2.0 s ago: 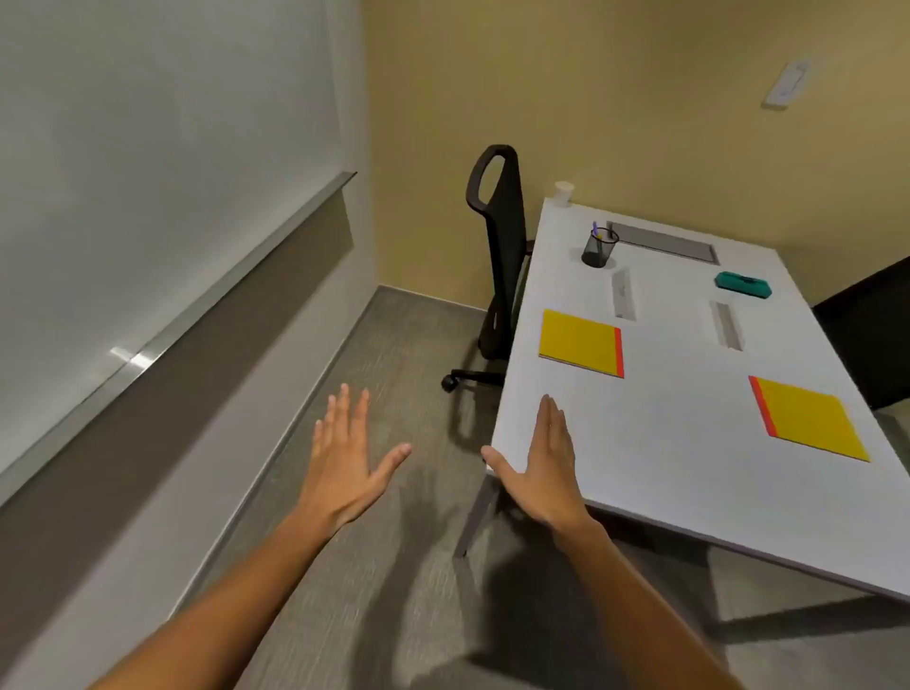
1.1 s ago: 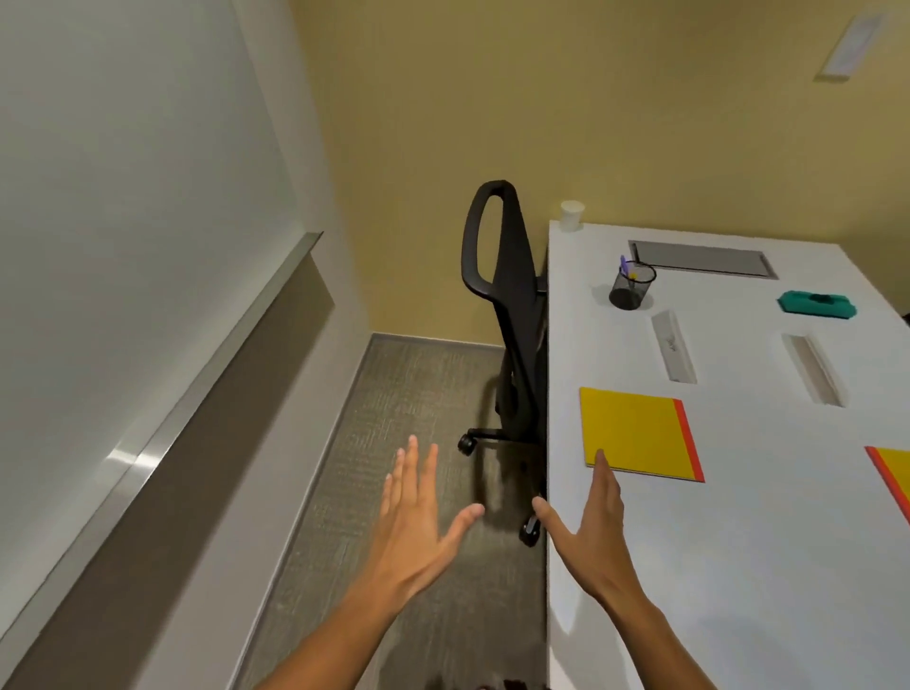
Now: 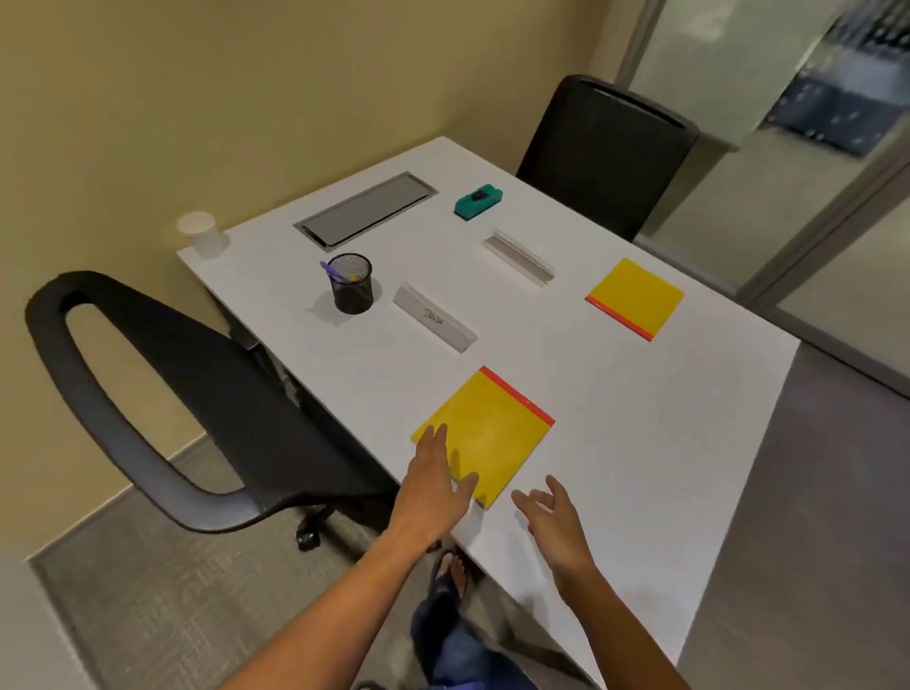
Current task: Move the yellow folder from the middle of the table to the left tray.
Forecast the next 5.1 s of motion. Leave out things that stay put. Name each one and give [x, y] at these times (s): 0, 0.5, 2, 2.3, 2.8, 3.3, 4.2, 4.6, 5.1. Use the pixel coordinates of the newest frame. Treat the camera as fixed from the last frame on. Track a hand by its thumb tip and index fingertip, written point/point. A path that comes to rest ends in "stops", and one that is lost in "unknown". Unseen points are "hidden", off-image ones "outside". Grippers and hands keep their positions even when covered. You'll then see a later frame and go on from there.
yellow folder with red edge: [483, 434] [488, 431] [484, 366] [450, 341] [276, 373] [202, 362] [127, 208] [174, 174] [241, 192]
left hand: [476, 470]/[440, 420] [459, 437]/[427, 409] [436, 369]/[392, 322] [369, 349]/[325, 309] [132, 389]/[113, 352] [50, 346]/[37, 311] outside [37, 150]/[45, 114] [141, 152]/[153, 140]
right hand: [515, 489]/[544, 474] [506, 451]/[533, 453] [500, 394]/[504, 384] [463, 388]/[476, 362] [369, 402]/[389, 365] [268, 354]/[280, 325] [161, 221]/[171, 200] [201, 190]/[199, 171] [272, 203]/[267, 183]

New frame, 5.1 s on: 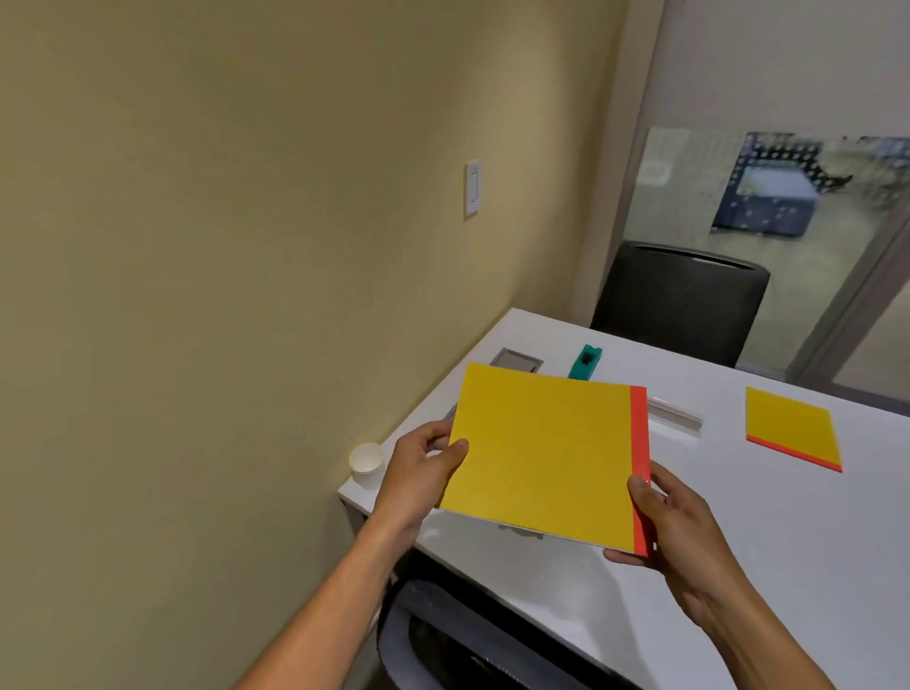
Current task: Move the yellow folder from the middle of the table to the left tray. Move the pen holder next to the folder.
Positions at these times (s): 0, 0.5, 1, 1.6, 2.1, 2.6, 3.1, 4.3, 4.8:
yellow folder with red edge: [549, 455] [482, 406] [489, 386] [490, 388] [488, 376] [486, 380] [470, 374] stops
left hand: [462, 443]/[469, 428] [435, 419]/[442, 412] [434, 396]/[437, 386] [453, 404]/[450, 380] [458, 419]/[435, 404] [471, 467]/[446, 444] [472, 463]/[446, 440] [467, 465]/[443, 437] [466, 468]/[443, 438]
right hand: [631, 473]/[622, 454] [562, 415]/[557, 410] [535, 416]/[537, 398] [524, 407]/[537, 397] [515, 394]/[524, 386] [511, 394]/[519, 388] [493, 388]/[498, 383] [493, 396]/[502, 385] [494, 456]/[517, 434]

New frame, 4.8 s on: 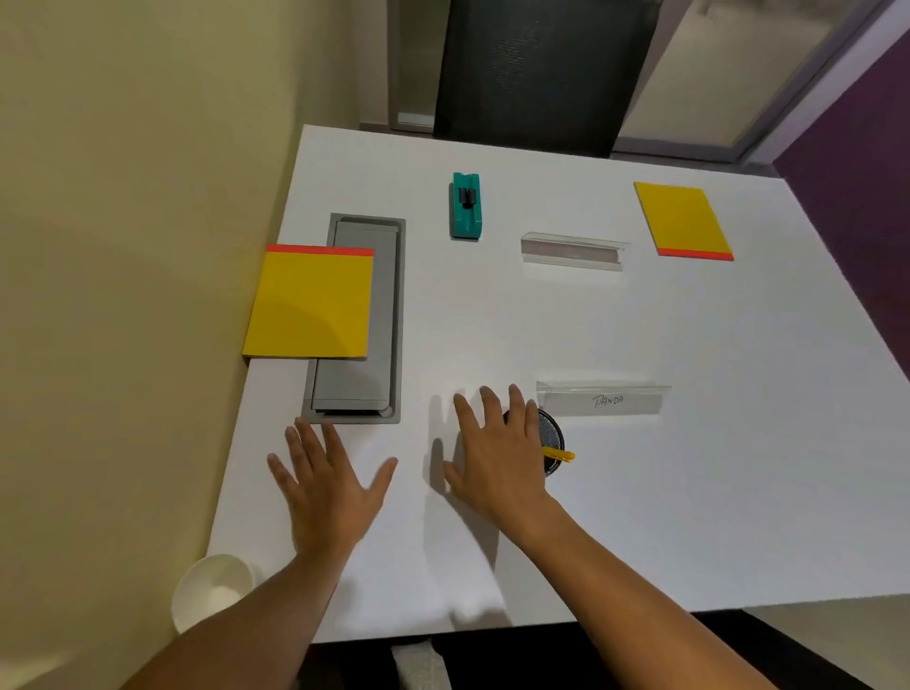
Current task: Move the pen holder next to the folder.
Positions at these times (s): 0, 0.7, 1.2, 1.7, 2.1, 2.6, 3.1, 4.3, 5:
black mesh pen holder: [535, 442] [505, 437] [394, 372] [268, 371] [249, 368] [256, 375] [256, 375] hidden hidden
left hand: [392, 465]/[324, 428] [409, 492]/[359, 442] [410, 488]/[361, 439] [413, 490]/[364, 435] [413, 486]/[364, 436] [409, 488]/[362, 441] [401, 501]/[360, 452] outside outside
right hand: [445, 450]/[460, 391] [483, 453]/[511, 387] [376, 402]/[382, 325] [272, 396]/[243, 328] [250, 402]/[226, 333] [340, 398]/[354, 332] [490, 473]/[521, 403] unknown

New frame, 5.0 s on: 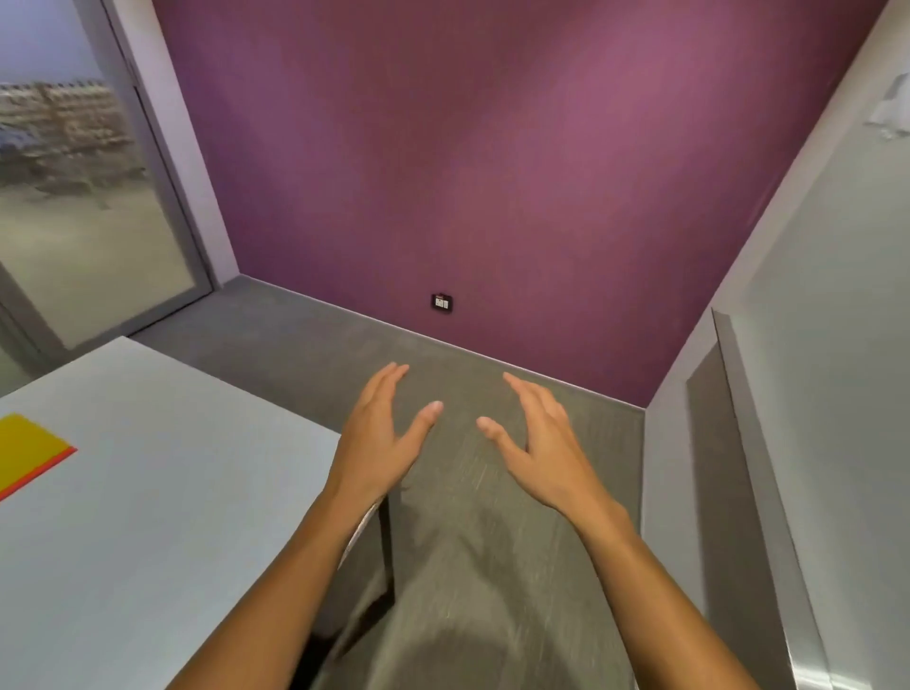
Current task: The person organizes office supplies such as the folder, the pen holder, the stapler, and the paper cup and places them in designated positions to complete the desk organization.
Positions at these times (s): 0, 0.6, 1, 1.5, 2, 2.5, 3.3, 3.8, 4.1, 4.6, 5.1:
left hand: [435, 406]/[406, 364] [483, 268]/[459, 254] [467, 243]/[440, 237] [391, 222]/[367, 222] [336, 208]/[313, 208] [296, 190]/[272, 196] [164, 204]/[141, 214] [78, 207]/[52, 220] [19, 201]/outside outside outside
right hand: [483, 420]/[507, 374] [543, 264]/[554, 252] [531, 228]/[535, 218] [437, 211]/[439, 205] [370, 203]/[371, 195] [325, 188]/[317, 182] [183, 187]/[169, 180] [95, 200]/[74, 196] [28, 201]/[1, 199] outside outside

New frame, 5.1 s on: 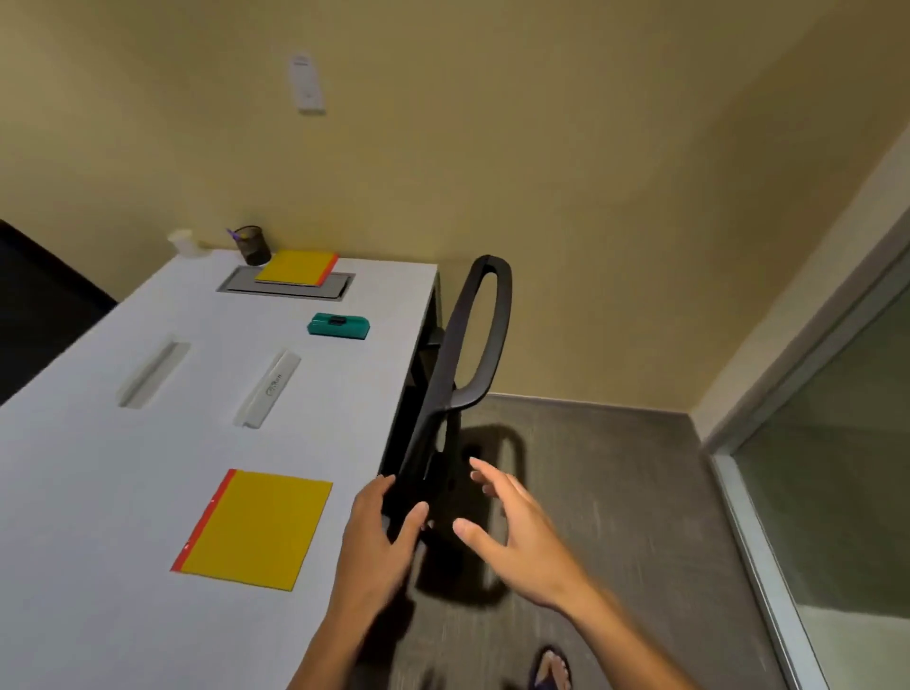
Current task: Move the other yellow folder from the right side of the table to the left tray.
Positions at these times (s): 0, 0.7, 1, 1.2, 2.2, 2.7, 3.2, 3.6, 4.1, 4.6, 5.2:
yellow folder with red edge: [256, 528] [256, 528] [256, 528] [256, 528] [261, 521] [275, 512] [280, 456] [371, 428] [573, 371] [599, 259] [558, 217]
left hand: [422, 504]/[394, 472] [329, 474]/[283, 476] [260, 492]/[222, 502] [232, 504]/[196, 521] [209, 530]/[210, 559] [225, 510]/[227, 513] [237, 451]/[235, 448] [341, 399]/[340, 394] [545, 328]/[535, 323] [551, 246]/[486, 246] [539, 234]/[528, 217]
right hand: [459, 519]/[473, 454] [351, 449]/[338, 406] [298, 456]/[293, 425] [275, 459]/[275, 433] [277, 491]/[296, 483] [302, 488]/[320, 482] [306, 418]/[323, 370] [403, 382]/[400, 349] [603, 328]/[606, 316] [659, 252]/[661, 241] [608, 219]/[610, 212]

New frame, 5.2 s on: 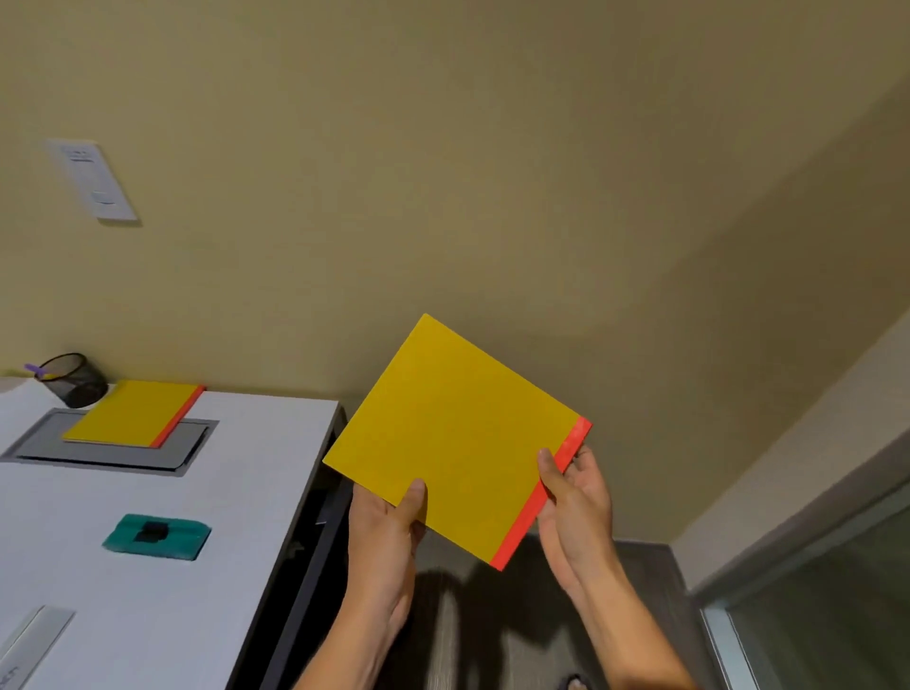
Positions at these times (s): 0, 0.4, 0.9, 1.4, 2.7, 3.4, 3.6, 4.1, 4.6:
yellow folder with red edge: [456, 441] [460, 399] [395, 373] [285, 348] [168, 383] [129, 407] [133, 409] [134, 407] [131, 399]
left hand: [419, 483]/[403, 446] [431, 415]/[412, 400] [381, 405]/[348, 366] [272, 384]/[234, 370] [162, 426]/[125, 424] [131, 444]/[97, 437] [131, 444]/[101, 437] [135, 441]/[133, 434] [131, 428]/[113, 433]
right hand: [539, 455]/[544, 427] [514, 375]/[513, 357] [435, 354]/[426, 334] [331, 331]/[319, 309] [223, 366]/[216, 351] [179, 383]/[173, 380] [178, 392]/[174, 385] [176, 402]/[172, 396] [163, 413]/[149, 399]

